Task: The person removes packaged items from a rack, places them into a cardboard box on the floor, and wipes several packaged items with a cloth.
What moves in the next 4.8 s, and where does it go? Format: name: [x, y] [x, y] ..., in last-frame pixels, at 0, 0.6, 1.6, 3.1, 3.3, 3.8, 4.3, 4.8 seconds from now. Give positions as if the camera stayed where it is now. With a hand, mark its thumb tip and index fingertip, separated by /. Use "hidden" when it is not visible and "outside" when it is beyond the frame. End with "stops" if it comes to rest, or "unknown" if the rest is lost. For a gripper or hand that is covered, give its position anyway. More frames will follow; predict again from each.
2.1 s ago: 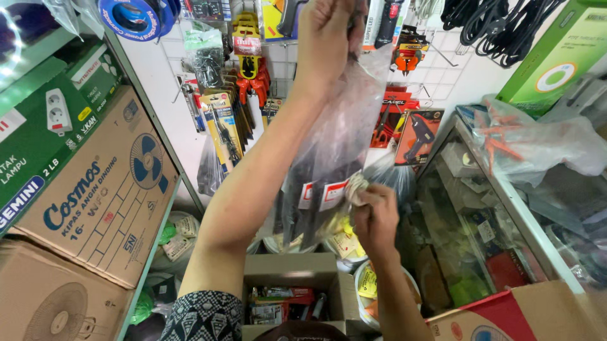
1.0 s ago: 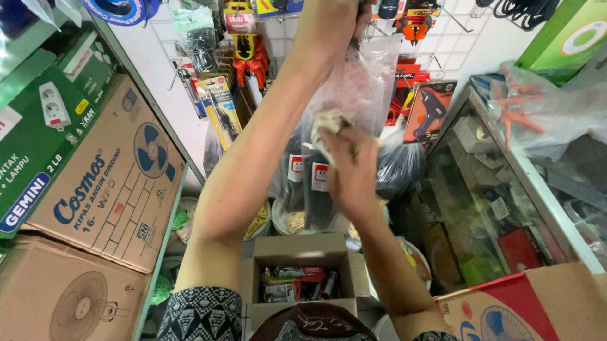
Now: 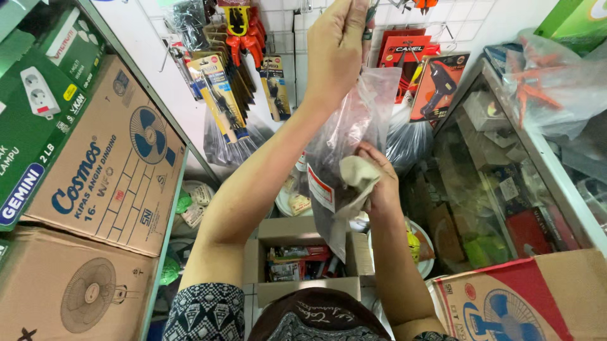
bunch of clear plastic bags with black items and red-white labels: [343, 156] [348, 165] [336, 154] [316, 146] [324, 153] [348, 151] [338, 148] [316, 153]
pale green cloth: [357, 180] [359, 159] hidden [365, 180] [397, 177] [497, 109] [428, 89] [361, 140]
left hand: outside/[369, 24] [391, 3]/[395, 28] outside/[367, 2] [304, 17]/[316, 41] [309, 24]/[318, 46] [335, 65]/[337, 88] [312, 79]/[313, 100] [287, 60]/[293, 72]
right hand: [360, 155]/[350, 146] [385, 132]/[377, 117] [359, 160]/[347, 146] [343, 198]/[364, 153] [384, 189]/[390, 161] [475, 115]/[494, 90] [416, 103]/[423, 75] [366, 149]/[370, 130]

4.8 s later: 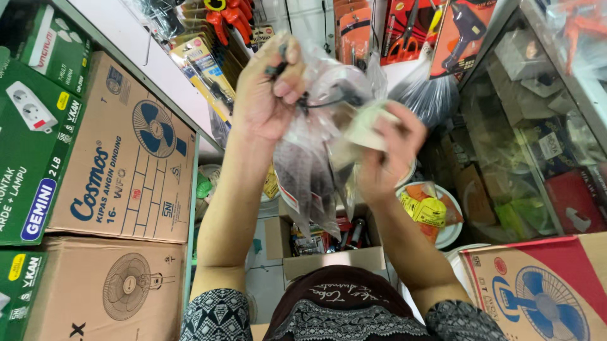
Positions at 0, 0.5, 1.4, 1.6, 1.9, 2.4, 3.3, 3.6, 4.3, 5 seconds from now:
bunch of clear plastic bags with black items and red-white labels: [318, 147] [324, 164] [337, 164] [335, 164] [332, 156] [330, 149] [329, 151] [316, 153] [320, 148] [329, 162]
pale green cloth: [366, 130] [380, 134] [386, 122] [375, 126] [357, 132] [354, 168] [357, 153] [367, 157] [390, 168] [387, 206]
left hand: [280, 43]/[288, 58] [316, 17]/[326, 45] [341, 14]/[349, 47] [324, 8]/[336, 43] [317, 8]/[332, 41] [318, 13]/[332, 44] [292, 32]/[305, 47] [265, 40]/[275, 49] [268, 43]/[277, 56] [307, 44]/[321, 71]
right hand: [372, 139]/[376, 119] [375, 140]/[390, 120] [383, 138]/[394, 117] [371, 144]/[364, 129] [375, 146]/[369, 126] [364, 166]/[357, 148] [372, 158]/[364, 140] [359, 193]/[352, 179] [385, 166]/[398, 136] [383, 204]/[384, 178]

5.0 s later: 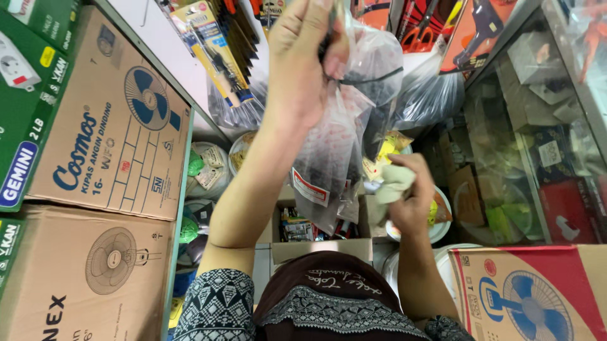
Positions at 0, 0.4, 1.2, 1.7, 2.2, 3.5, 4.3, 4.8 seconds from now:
bunch of clear plastic bags with black items and red-white labels: [337, 137] [323, 146] [223, 171] [160, 159] [100, 122] [97, 92] [105, 98] [90, 87]
pale green cloth: [391, 187] [383, 113] [33, 4] outside outside outside outside outside
left hand: outside/[333, 33] [295, 22]/[316, 46] [51, 68]/[72, 50] outside outside outside outside outside
right hand: [386, 184]/[389, 157] [388, 100]/[400, 32] outside outside outside outside outside outside

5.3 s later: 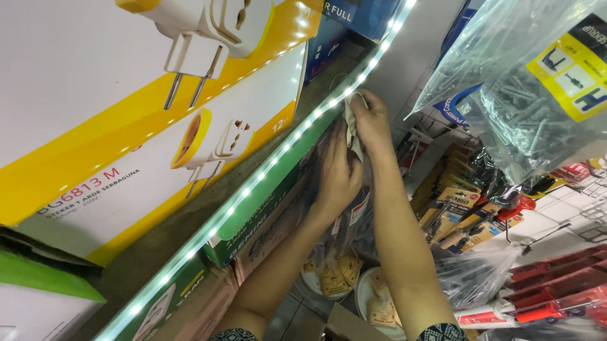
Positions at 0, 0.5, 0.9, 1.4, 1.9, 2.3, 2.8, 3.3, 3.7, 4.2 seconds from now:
bunch of clear plastic bags with black items and red-white labels: [346, 204] [343, 193] [343, 193] [343, 193] [341, 210] [360, 192] [361, 201] [351, 205] [354, 204] [342, 207]
pale green cloth: [352, 125] [402, 162] [367, 222] [379, 226] [407, 257] [372, 285] [361, 216] [359, 221] [357, 225] hidden
left hand: [356, 158]/[343, 122] [343, 196]/[324, 168] [344, 216]/[328, 204] [352, 237]/[346, 228] [394, 261]/[384, 232] [430, 225]/[417, 218] [431, 228]/[419, 216] [406, 233]/[396, 225] [413, 232]/[407, 219] [381, 239]/[376, 225]
right hand: [352, 97]/[345, 94] [429, 152]/[427, 138] [378, 213]/[378, 200] [381, 219]/[383, 211] [419, 239]/[421, 231] [388, 274]/[387, 257] [369, 211]/[369, 190] [342, 260]/[349, 244] [352, 243]/[358, 227] [346, 267]/[346, 256]

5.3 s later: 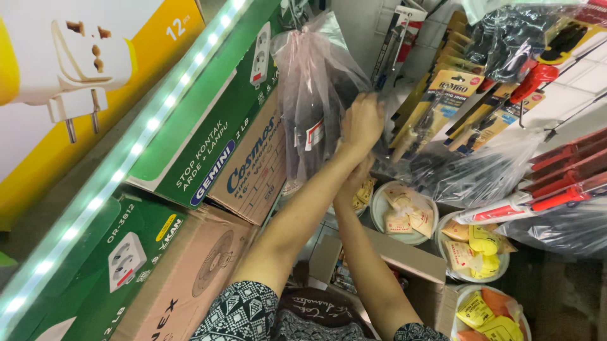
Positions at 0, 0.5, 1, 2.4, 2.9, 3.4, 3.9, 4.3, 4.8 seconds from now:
bunch of clear plastic bags with black items and red-white labels: [324, 104] [325, 102] [318, 95] [321, 105] [332, 106] [322, 103] [317, 107] [310, 106] [312, 112]
pale green cloth: hidden [345, 80] [329, 76] [334, 178] [322, 86] [322, 181] [312, 133] [310, 120] [307, 102]
left hand: [381, 100]/[376, 99] [397, 103]/[392, 106] [327, 94]/[312, 84] [354, 96]/[351, 104] [371, 80]/[367, 95] [359, 92]/[356, 103] [351, 100]/[349, 103] [335, 122]/[318, 105] [334, 118]/[325, 119]
right hand: [338, 157]/[356, 147] [347, 95]/[355, 80] [326, 98]/[326, 75] [341, 176]/[345, 157] [315, 123]/[319, 102] [321, 188]/[328, 171] [307, 153]/[313, 135] [325, 173]/[324, 163] [313, 189]/[310, 181]

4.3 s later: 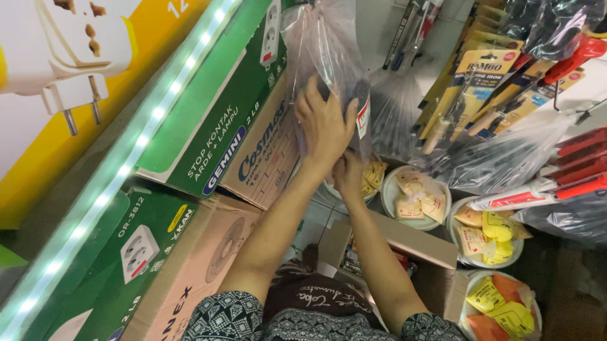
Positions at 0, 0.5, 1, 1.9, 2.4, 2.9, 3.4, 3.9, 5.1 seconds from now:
bunch of clear plastic bags with black items and red-white labels: [327, 85] [328, 92] [341, 100] [330, 92] [325, 91] [336, 95] [337, 92] [353, 88] [339, 84]
pale green cloth: [324, 100] [322, 80] [320, 56] [310, 95] [330, 140] [346, 174] [342, 180] [332, 77] [324, 103]
left hand: [354, 103]/[336, 84] [352, 98]/[342, 99] [390, 72]/[383, 85] [377, 83]/[366, 93] [350, 115]/[320, 95] [344, 116]/[310, 102] [374, 99]/[341, 94] [405, 82]/[375, 66] [392, 85]/[366, 77]
right hand: [339, 157]/[337, 146] [326, 174]/[323, 165] [313, 99]/[309, 64] [306, 136]/[310, 106] [320, 171]/[321, 162] [358, 174]/[350, 164] [340, 184]/[338, 168] [314, 107]/[319, 93] [310, 136]/[312, 119]

